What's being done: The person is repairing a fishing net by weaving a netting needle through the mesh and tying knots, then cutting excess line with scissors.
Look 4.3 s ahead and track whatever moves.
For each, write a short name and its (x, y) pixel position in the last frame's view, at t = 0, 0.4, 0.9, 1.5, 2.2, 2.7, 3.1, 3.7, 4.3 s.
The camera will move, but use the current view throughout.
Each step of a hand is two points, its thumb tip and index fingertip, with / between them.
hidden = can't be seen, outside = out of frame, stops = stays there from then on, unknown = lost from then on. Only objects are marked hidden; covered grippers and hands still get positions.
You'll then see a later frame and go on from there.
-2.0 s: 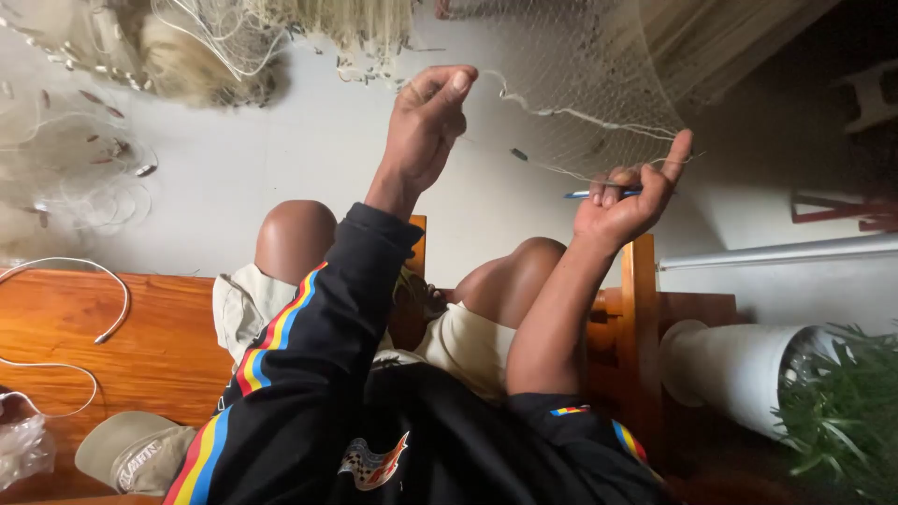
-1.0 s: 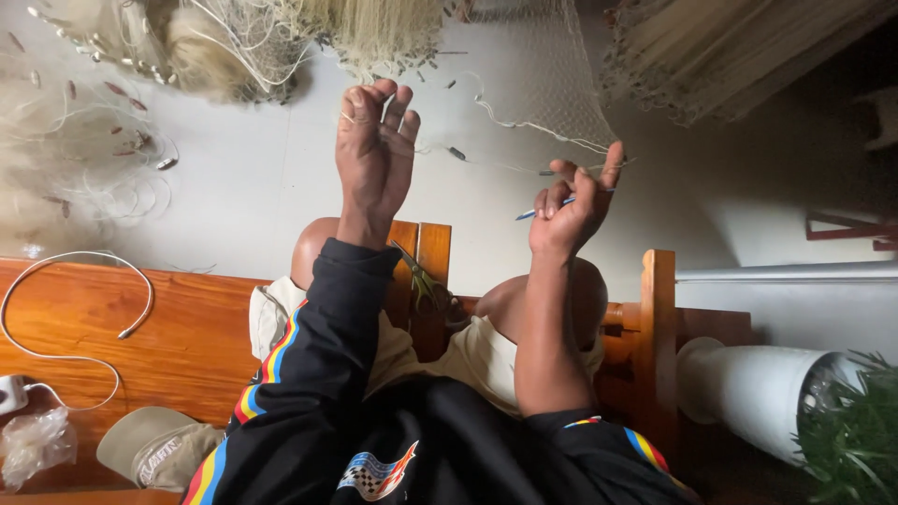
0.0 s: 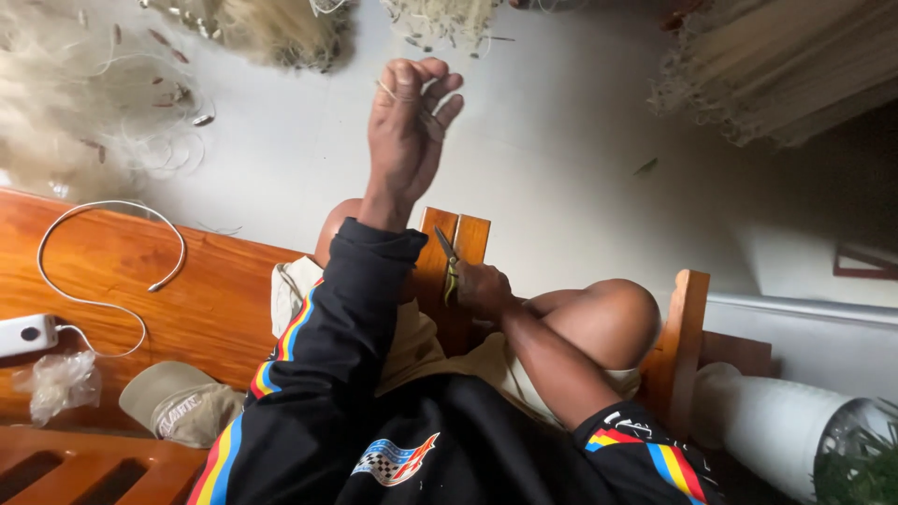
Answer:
green-handled scissors: (450, 262) (452, 255) (448, 266) (530, 201) (546, 140) (554, 145) (568, 138) (563, 141) (610, 93)
translucent fishing net with weights: (421, 105) (433, 112) (405, 121) (399, 137) (442, 145) (457, 150) (458, 143) (464, 148) (508, 139)
left hand: (406, 68)/(423, 78) (404, 77)/(428, 90) (369, 88)/(387, 109) (429, 114)/(407, 127) (487, 128)/(464, 136) (501, 131)/(477, 140) (490, 124)/(466, 140) (502, 133)/(481, 145) (519, 93)/(528, 109)
right hand: (461, 279)/(461, 276) (448, 298)/(453, 282) (453, 292)/(453, 271) (519, 228)/(529, 219) (541, 165)/(556, 109) (550, 166)/(563, 117) (561, 160)/(591, 116) (571, 161)/(586, 118) (580, 110)/(588, 87)

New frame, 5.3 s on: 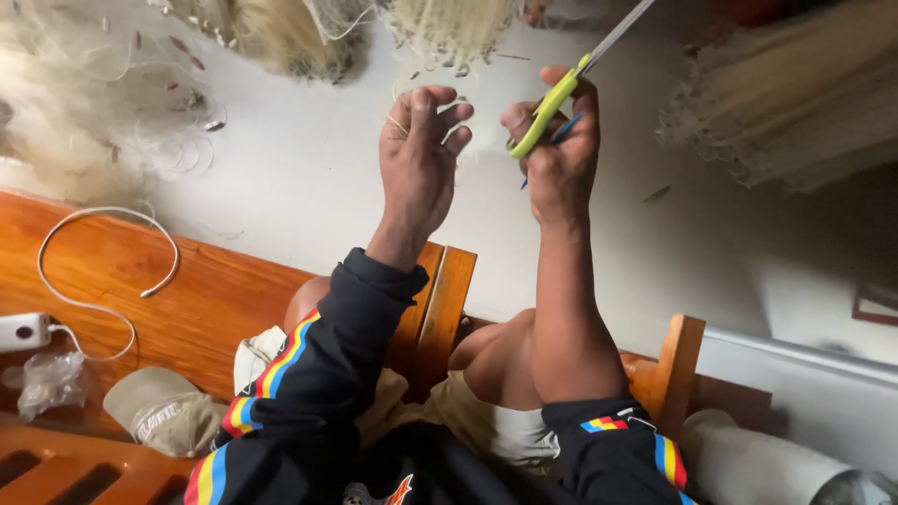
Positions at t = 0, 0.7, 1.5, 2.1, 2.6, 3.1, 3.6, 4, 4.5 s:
green-handled scissors: (572, 80) (519, 152) (495, 150) (501, 147) (504, 153) (467, 224) (435, 294) (440, 304) (440, 304)
blue netting needle: (558, 135) (546, 186) hidden hidden hidden hidden hidden hidden (650, 129)
translucent fishing net with weights: (438, 123) (378, 163) (369, 175) (379, 177) (382, 179) (329, 158) (350, 153) (361, 157) (436, 129)
left hand: (421, 96)/(443, 99) (344, 133)/(363, 142) (331, 144)/(352, 157) (347, 141)/(370, 151) (353, 148)/(378, 156) (316, 120)/(314, 134) (405, 149)/(373, 166) (418, 151)/(382, 167) (494, 131)/(450, 136)
right hand: (512, 110)/(545, 83) (494, 161)/(529, 109) (518, 156)/(511, 114) (530, 159)/(520, 112) (520, 163)/(517, 126) (489, 247)/(475, 215) (463, 316)/(452, 301) (428, 259)/(456, 249) (733, 87)/(679, 92)

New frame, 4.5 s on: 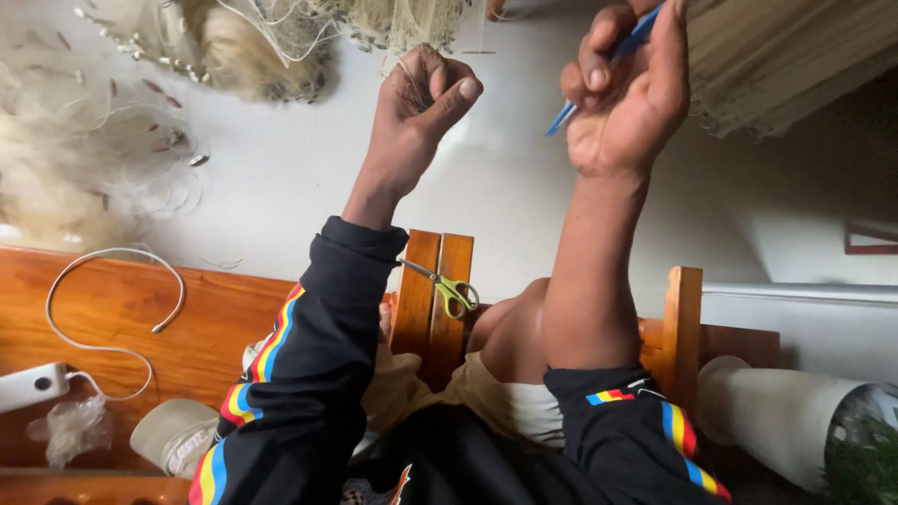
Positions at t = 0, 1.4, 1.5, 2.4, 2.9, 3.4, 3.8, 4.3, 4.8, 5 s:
blue netting needle: (610, 59) (756, 81) (763, 88) (759, 130) (762, 135) (686, 91) (547, 123) (562, 124) (584, 120) (589, 119)
translucent fishing net with weights: (420, 93) (427, 123) (431, 124) (422, 125) (417, 124) (416, 122) (433, 130) stops
left hand: (472, 85)/(433, 98) (482, 121)/(440, 125) (486, 124)/(445, 129) (476, 119)/(434, 130) (471, 116)/(429, 130) (467, 113)/(430, 131) (486, 124)/(450, 138) (486, 122)/(446, 133) (485, 121)/(442, 132) (480, 118)/(444, 131)
right hand: (675, 4)/(629, 20) (808, 82)/(843, 22) (825, 88)/(835, 22) (863, 106)/(830, 66) (857, 110)/(830, 74) (640, 76)/(649, 54) (491, 136)/(499, 108) (518, 115)/(519, 114) (536, 105)/(537, 109) (538, 106)/(539, 108)

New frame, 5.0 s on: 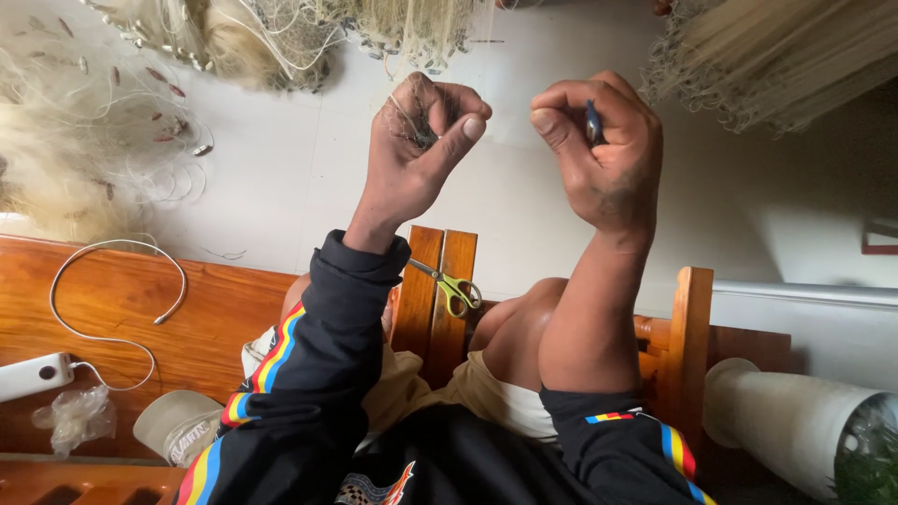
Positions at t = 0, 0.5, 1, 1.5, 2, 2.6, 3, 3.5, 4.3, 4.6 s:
blue netting needle: (592, 121) (590, 121) (553, 126) (521, 124) (516, 132) (522, 135) (524, 132) (523, 128) (477, 106) (565, 94)
translucent fishing net with weights: (420, 128) (423, 130) (420, 129) (398, 142) (390, 158) (396, 162) (396, 161) (394, 157) (366, 138) (396, 148)
left hand: (474, 120)/(436, 133) (483, 120)/(437, 133) (479, 116)/(432, 133) (435, 123)/(407, 144) (429, 140)/(395, 160) (437, 145)/(400, 164) (439, 145)/(402, 164) (436, 141)/(401, 161) (406, 124)/(367, 145) (435, 132)/(410, 153)
right hand: (537, 106)/(539, 108) (534, 104)/(536, 107) (497, 113)/(502, 116) (470, 108)/(472, 113) (458, 131)/(458, 135) (460, 138)/(463, 155) (461, 137)/(463, 154) (461, 131)/(463, 148) (489, 112)/(462, 117) (594, 75)/(543, 76)

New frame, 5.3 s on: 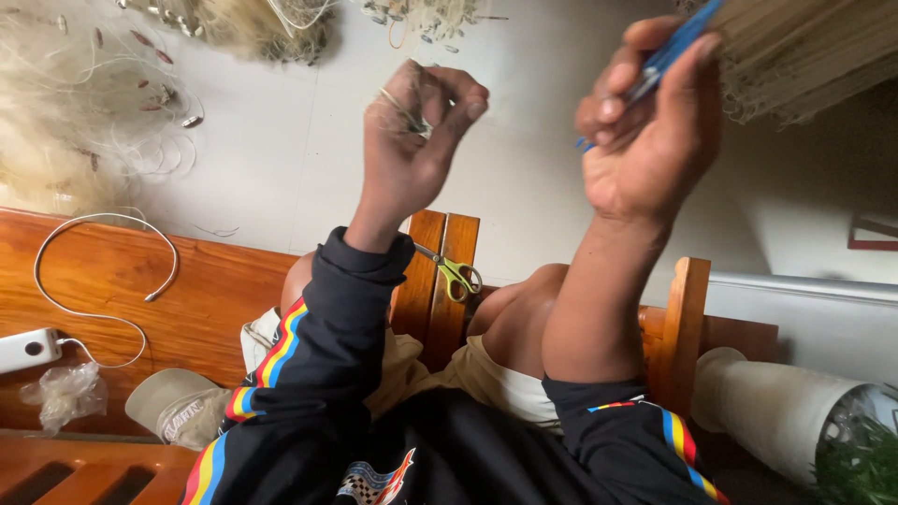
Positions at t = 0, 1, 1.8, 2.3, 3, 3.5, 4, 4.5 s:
blue netting needle: (652, 70) (794, 97) (765, 78) (543, 111) (554, 88) (539, 99) (540, 104) (523, 92)
translucent fishing net with weights: (418, 118) (387, 108) (382, 112) (400, 116) (397, 118) (407, 129) (408, 134) (399, 124)
left hand: (475, 101)/(434, 126) (444, 90)/(395, 115) (441, 93)/(392, 117) (462, 95)/(409, 117) (441, 93)/(406, 119) (454, 107)/(416, 130) (451, 115)/(415, 134) (444, 102)/(403, 128)
right hand: (702, 47)/(640, 39) (868, 79)/(830, 49) (823, 62)/(764, 53) (479, 122)/(496, 76) (504, 80)/(498, 84) (488, 96)/(485, 104) (483, 101)/(481, 107) (505, 109)/(479, 82)

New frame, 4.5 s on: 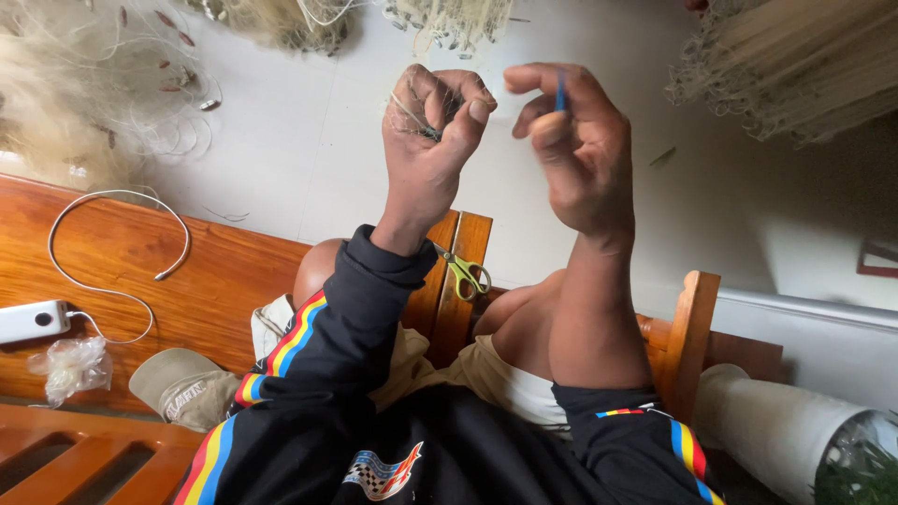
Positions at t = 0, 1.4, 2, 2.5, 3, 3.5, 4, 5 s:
blue netting needle: (560, 95) (496, 121) (495, 134) (583, 105) (571, 209) (517, 205) (576, 229) (529, 276)
translucent fishing net with weights: (431, 121) (458, 94) (420, 102) (454, 126) (444, 123) (447, 135) (416, 114) (416, 142)
left hand: (477, 101)/(434, 124) (503, 69)/(503, 50) (470, 84)/(423, 106) (503, 117)/(453, 130) (490, 118)/(446, 130) (500, 135)/(452, 143) (444, 117)/(433, 132) (473, 139)/(436, 145)
right hand: (542, 112)/(514, 83) (503, 105)/(492, 75) (506, 145)/(492, 134) (567, 112)/(546, 100) (547, 214)/(529, 200) (498, 193)/(512, 233) (548, 222)/(538, 217) (503, 333)/(491, 253)

